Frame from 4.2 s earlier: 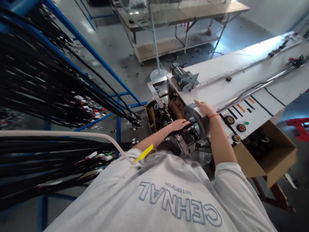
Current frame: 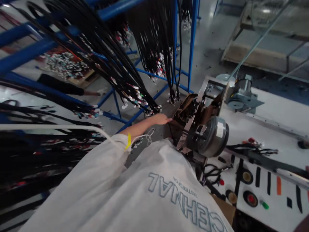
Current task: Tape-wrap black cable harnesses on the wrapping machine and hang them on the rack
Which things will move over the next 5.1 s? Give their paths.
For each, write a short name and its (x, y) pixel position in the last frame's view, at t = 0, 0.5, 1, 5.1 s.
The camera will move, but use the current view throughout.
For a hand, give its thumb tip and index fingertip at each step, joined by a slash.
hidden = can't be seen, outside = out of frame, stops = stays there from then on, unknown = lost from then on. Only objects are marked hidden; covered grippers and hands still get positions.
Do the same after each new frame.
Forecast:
black cable harness: hidden (169, 112) (160, 110) hidden

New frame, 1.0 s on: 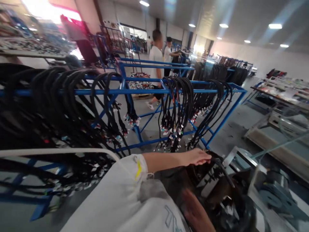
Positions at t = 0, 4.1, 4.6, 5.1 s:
black cable harness: hidden (157, 120) (211, 196) (236, 170)
left hand: (216, 160)/(208, 166) (159, 103)/(160, 109) (210, 192)/(199, 192) (238, 172)/(230, 176)

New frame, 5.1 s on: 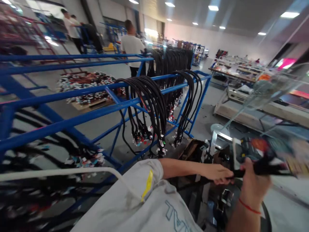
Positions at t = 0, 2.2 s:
black cable harness: (235, 174) (224, 190)
left hand: (237, 175)/(231, 183) (227, 189)/(226, 192)
right hand: (244, 158)/(246, 162) (232, 204)/(232, 201)

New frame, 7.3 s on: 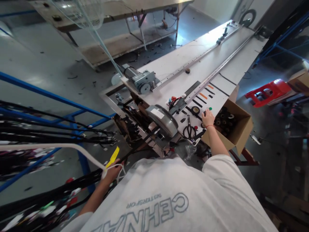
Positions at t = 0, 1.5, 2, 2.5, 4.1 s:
black cable harness: (133, 153) (149, 133) (155, 128) (156, 123) (144, 118)
left hand: (122, 162)/(123, 165) (148, 134)/(145, 137) (156, 130)/(156, 130) (160, 124)/(159, 122) (149, 118)/(146, 118)
right hand: (204, 113)/(205, 111) (193, 128)/(193, 128) unknown

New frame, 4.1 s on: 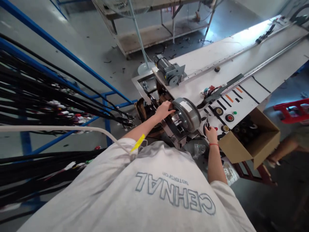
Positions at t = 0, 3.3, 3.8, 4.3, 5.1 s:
black cable harness: (169, 110) hidden hidden hidden (150, 144)
right hand: (205, 127)/(206, 130) outside outside unknown

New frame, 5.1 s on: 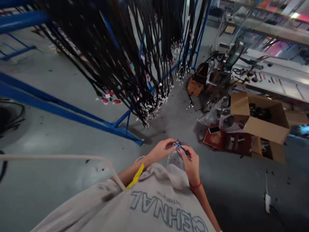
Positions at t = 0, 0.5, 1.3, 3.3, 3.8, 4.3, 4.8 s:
small blue snips: (180, 148) (186, 76) (190, 45) hidden (201, 16) (205, 21) (206, 31)
black and grey crimping pliers: hidden hidden hidden (231, 23) (220, 35) (199, 46) (202, 49)
left hand: (176, 148)/(178, 147) (187, 75)/(185, 77) (189, 45)/(191, 46) unknown
right hand: (181, 151)/(180, 150) (188, 76)/(187, 76) outside unknown

